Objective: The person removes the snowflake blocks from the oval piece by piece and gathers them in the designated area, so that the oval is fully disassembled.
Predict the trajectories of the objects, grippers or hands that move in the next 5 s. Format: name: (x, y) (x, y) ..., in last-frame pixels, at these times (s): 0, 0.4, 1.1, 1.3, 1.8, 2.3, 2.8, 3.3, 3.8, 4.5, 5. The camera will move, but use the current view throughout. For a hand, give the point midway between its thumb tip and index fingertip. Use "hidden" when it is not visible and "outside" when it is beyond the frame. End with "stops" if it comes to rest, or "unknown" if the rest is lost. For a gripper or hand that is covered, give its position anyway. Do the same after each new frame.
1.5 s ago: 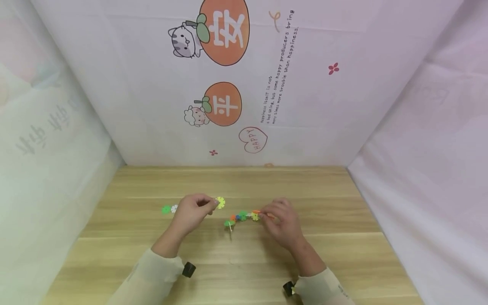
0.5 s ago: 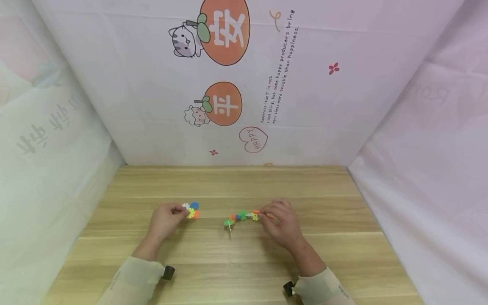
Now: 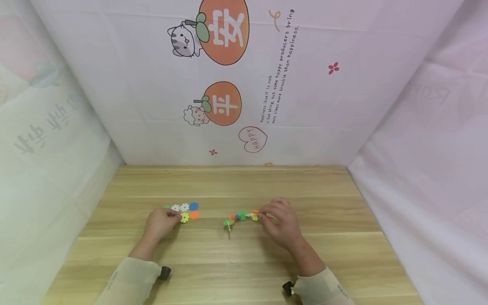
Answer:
orange snowflake block: (255, 212) (255, 212) (255, 212) (255, 212) (253, 213) (248, 214) (247, 214) (248, 215) (246, 214) (229, 204) (216, 207)
left hand: (185, 217) (184, 217) (184, 215) (187, 213) (210, 206) (240, 213) (252, 217) (250, 216) (248, 215) (232, 204) (218, 206)
right hand: (263, 216) (262, 215) (261, 215) (261, 215) (259, 216) (254, 218) (252, 218) (252, 216) (251, 219) (257, 216) (257, 216)

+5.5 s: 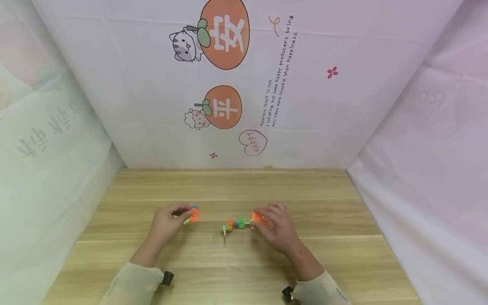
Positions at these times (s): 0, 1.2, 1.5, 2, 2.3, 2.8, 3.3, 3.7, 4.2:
orange snowflake block: (194, 214) (174, 221) stops
left hand: (198, 212) (175, 219) (174, 219) (176, 218) (182, 213) (200, 209) (221, 209) (237, 213) (249, 218)

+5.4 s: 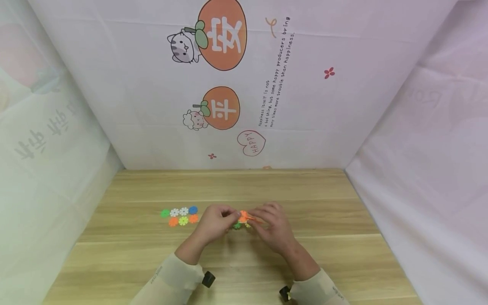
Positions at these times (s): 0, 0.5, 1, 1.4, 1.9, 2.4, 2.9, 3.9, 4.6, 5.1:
orange snowflake block: (243, 217) (242, 219) (240, 219) (240, 220) (234, 217) (212, 208) (197, 216) (175, 223) stops
orange snowflake block: hidden (249, 220) (248, 221) (247, 222) (250, 223) (262, 216) stops
left hand: (246, 217) (243, 218) (240, 219) (240, 220) (233, 215) (213, 209) (199, 216) (173, 224) stops
right hand: (252, 219) (252, 223) (250, 223) (250, 224) (255, 224) (267, 220) (264, 219) stops

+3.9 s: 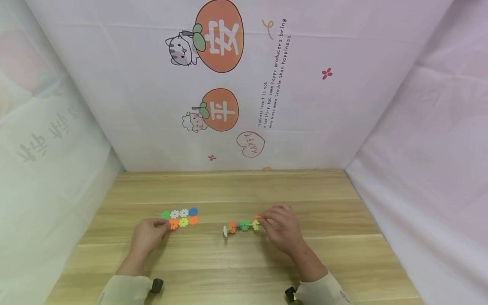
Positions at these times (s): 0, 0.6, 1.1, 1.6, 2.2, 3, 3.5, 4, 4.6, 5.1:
orange snowflake block: (259, 217) (259, 217) (258, 217) (257, 217) (255, 216) (252, 216) (245, 215) stops
left hand: (173, 225) (173, 225) (173, 224) (182, 217) (204, 210) (235, 211) (248, 216) (251, 219) (248, 217) (246, 218)
right hand: (263, 219) (262, 219) (261, 219) (260, 219) (260, 217) (256, 217) (253, 218) (251, 220) stops

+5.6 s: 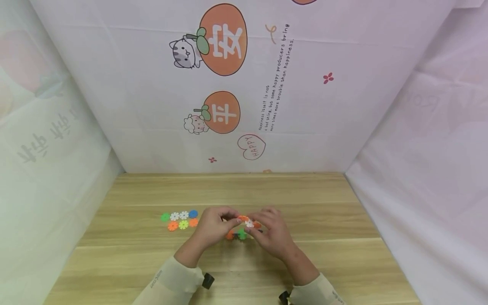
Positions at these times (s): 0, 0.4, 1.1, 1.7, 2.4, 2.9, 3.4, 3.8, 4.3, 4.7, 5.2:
orange snowflake block: (243, 219) (242, 220) (223, 208) (201, 211) (178, 218) (167, 223) (163, 226) stops
white snowflake block: (249, 224) (248, 224) (259, 223) stops
left hand: (246, 221) (245, 222) (225, 210) (205, 212) (180, 218) (167, 223) (164, 226) (163, 227) (163, 227) (163, 228) (162, 223)
right hand: (249, 225) (249, 227) (261, 226) stops

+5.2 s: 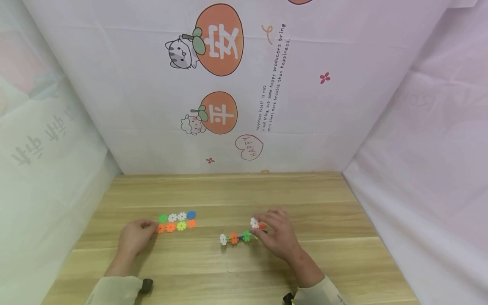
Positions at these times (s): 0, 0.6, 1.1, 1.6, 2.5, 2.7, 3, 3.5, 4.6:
multicolored snowflake block chain: (247, 236) (248, 236) (249, 236) (248, 237) (245, 237) (244, 237) (241, 238) (238, 239) (242, 237)
white snowflake block: (254, 223) (253, 222) (253, 222) (252, 223) (248, 224) (247, 225) (244, 226) (242, 229) (238, 228)
left hand: (160, 225) (174, 218) (192, 216) (208, 216) (234, 223) (238, 224) (242, 226) (247, 229) (242, 228)
right hand: (256, 225) (255, 224) (255, 225) (253, 225) (249, 227) (248, 227) (247, 229) (245, 229) (251, 230)

